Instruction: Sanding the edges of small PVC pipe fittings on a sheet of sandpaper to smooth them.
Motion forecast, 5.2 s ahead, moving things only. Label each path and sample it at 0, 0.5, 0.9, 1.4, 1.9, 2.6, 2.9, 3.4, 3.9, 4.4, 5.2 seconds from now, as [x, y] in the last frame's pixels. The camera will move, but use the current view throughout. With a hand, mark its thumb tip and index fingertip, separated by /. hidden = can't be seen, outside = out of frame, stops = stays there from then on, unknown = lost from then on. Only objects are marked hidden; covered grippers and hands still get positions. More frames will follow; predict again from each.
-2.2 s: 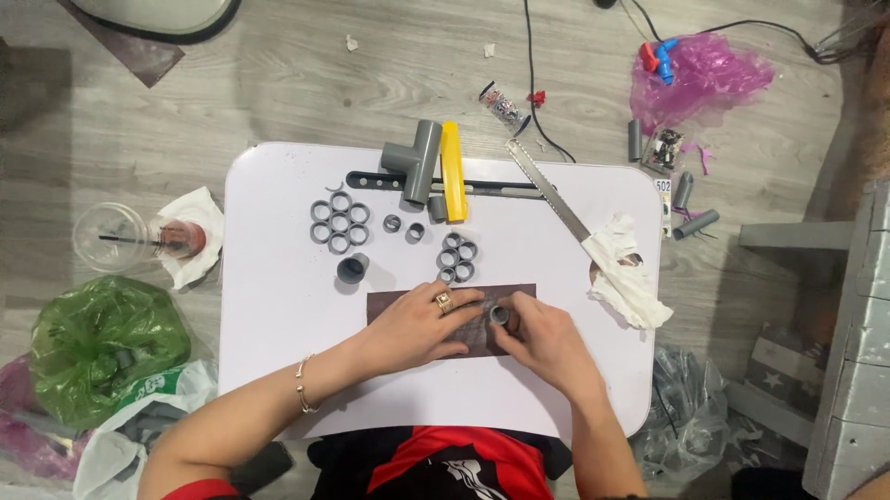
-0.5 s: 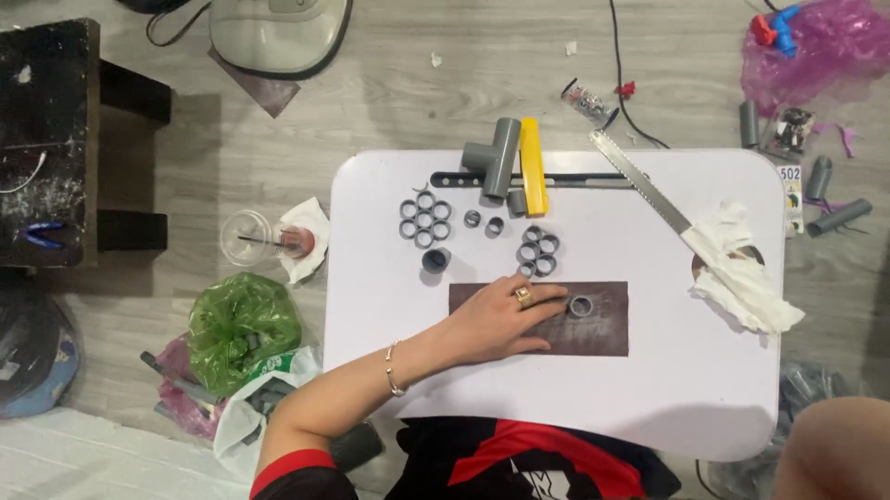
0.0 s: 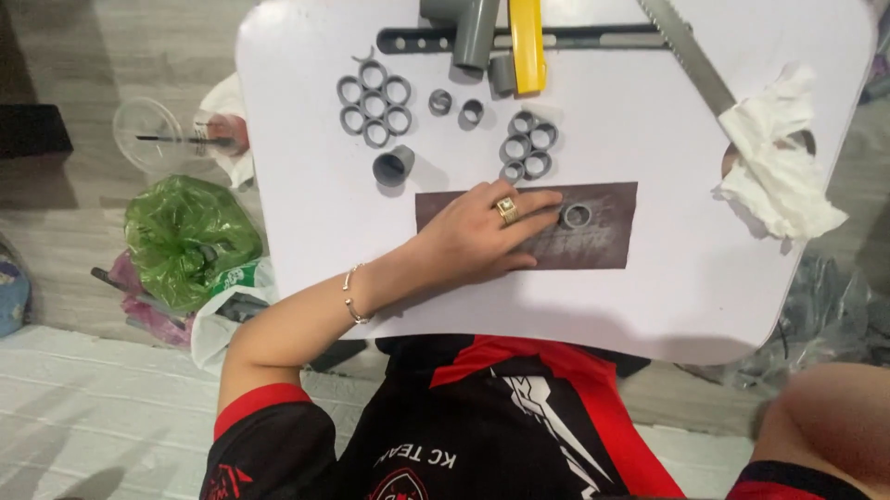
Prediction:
short gray PVC ring: [577, 215] [577, 215] [577, 215] [582, 244] [606, 230] [609, 230] [580, 251] [599, 221] [571, 245] [600, 228] [580, 248]

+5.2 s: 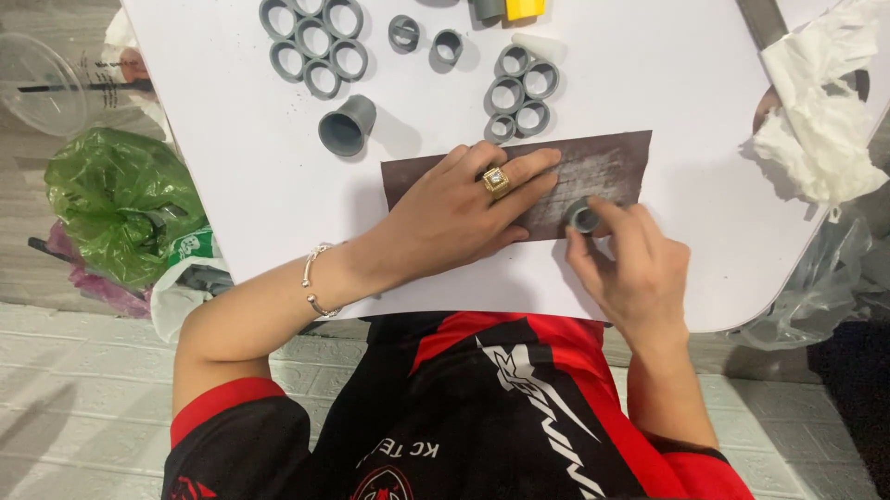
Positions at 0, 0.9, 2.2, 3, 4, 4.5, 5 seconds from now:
short gray PVC ring: [584, 219] [560, 232] [573, 203] [632, 224] [558, 114] stops
left hand: [519, 226]/[553, 179] [517, 227]/[557, 176] [520, 228]/[554, 180] [523, 230]/[551, 178] [503, 162]/[515, 119] stops
right hand: [573, 226]/[585, 208] [558, 238]/[569, 216] [602, 217]/[609, 209] [615, 241]/[643, 205] [562, 130]/[570, 95] [561, 123]/[572, 99] [560, 132]/[565, 88]

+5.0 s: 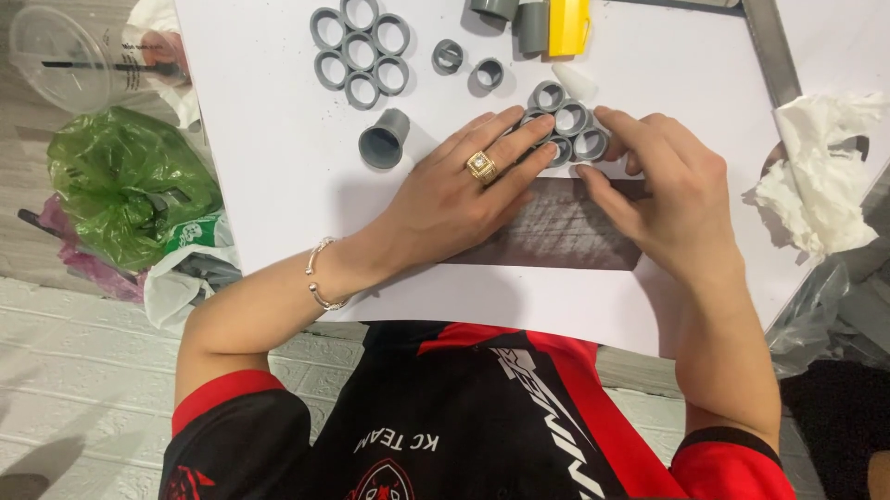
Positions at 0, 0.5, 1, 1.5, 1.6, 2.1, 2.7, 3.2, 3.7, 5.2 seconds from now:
short gray PVC ring: [591, 143] [590, 146] [590, 148] [593, 151] [597, 151] [596, 148] [610, 148] [631, 143] [599, 240] [587, 255]
dark brown sandpaper sheet: [528, 221] [528, 221] [528, 221] [528, 221] [528, 221] [528, 221] [528, 221] [528, 221] [586, 215] [604, 212]
left hand: [531, 178]/[549, 149] [530, 184]/[549, 150] [529, 187]/[550, 150] [531, 191]/[555, 152] [531, 195]/[556, 156] [522, 194]/[541, 153] [532, 200]/[558, 156] [539, 202]/[569, 152] [541, 198]/[572, 156] [543, 245]/[563, 211]
right hand: [586, 160]/[597, 120] [580, 157]/[601, 134] [572, 163]/[616, 148] [591, 167]/[611, 133] [593, 164]/[608, 137] [582, 168]/[607, 135] [601, 166]/[615, 132] [613, 160]/[638, 125] [587, 246]/[601, 222] [578, 258]/[589, 234]

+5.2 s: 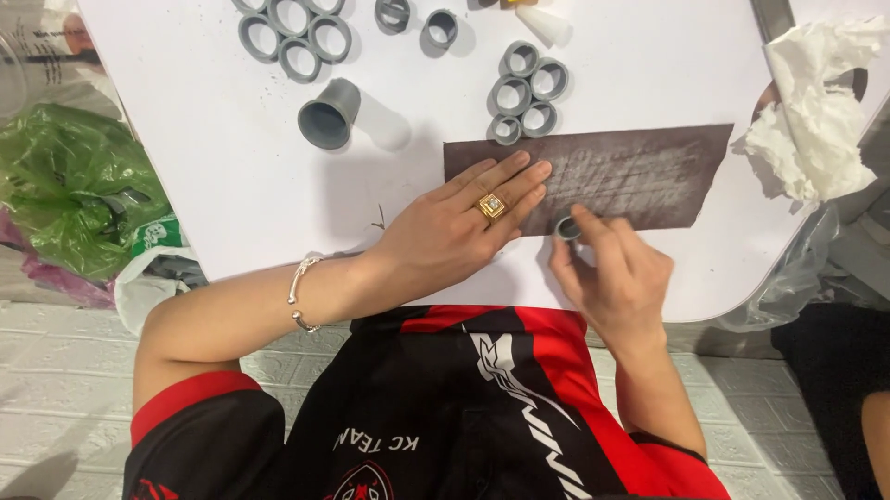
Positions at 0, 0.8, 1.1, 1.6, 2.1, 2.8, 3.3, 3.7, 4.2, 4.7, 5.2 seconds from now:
left hand: [521, 223]/[539, 185] [500, 208]/[535, 182] [506, 213]/[529, 188] [507, 208]/[535, 179] [506, 209]/[528, 182] [507, 214]/[539, 182] [511, 215]/[543, 184] [507, 212]/[542, 183] [500, 208]/[540, 183] [509, 213]/[543, 193] [511, 213]/[537, 193]
right hand: [559, 233]/[570, 207] [574, 127]/[666, 60] [560, 118]/[655, 54] [572, 139]/[660, 67] [581, 140]/[642, 71] [591, 153]/[637, 68] [649, 172]/[726, 54] [654, 112]/[752, 37] [627, 122]/[714, 42] [599, 132]/[679, 56] [582, 131]/[666, 50]

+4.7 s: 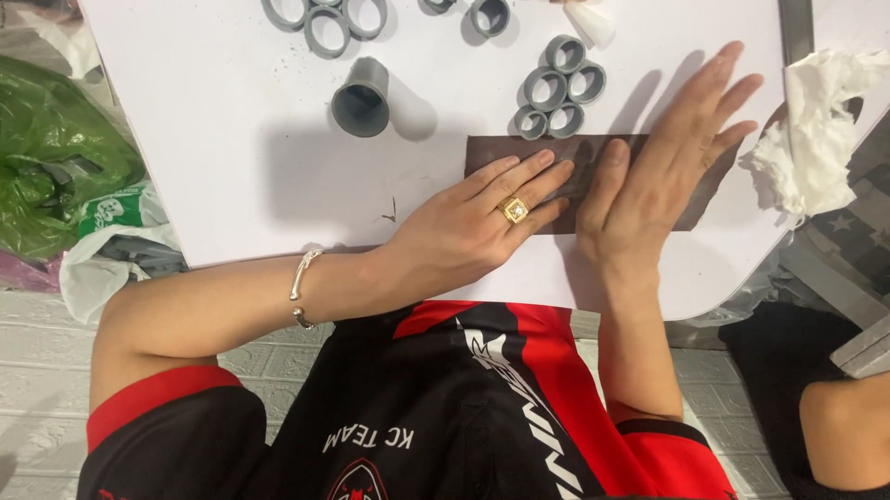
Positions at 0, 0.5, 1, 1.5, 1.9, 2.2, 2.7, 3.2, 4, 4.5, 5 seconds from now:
left hand: [529, 215]/[564, 196] [532, 214]/[559, 196] [523, 212]/[543, 194] [522, 211]/[552, 184] [518, 213]/[547, 195] [515, 212]/[557, 196] [514, 212]/[558, 197] [519, 218]/[554, 199] [516, 218]/[556, 198] [509, 215]/[554, 198] [514, 225]/[555, 200]
right hand: [629, 141]/[717, 73] [618, 139]/[707, 65] [578, 149]/[661, 76] [560, 154]/[641, 76] [556, 154]/[623, 79] [595, 151]/[681, 81] [655, 155]/[747, 75] [600, 153]/[692, 66] [584, 133]/[666, 59] [661, 132]/[755, 63] [654, 157]/[741, 60]

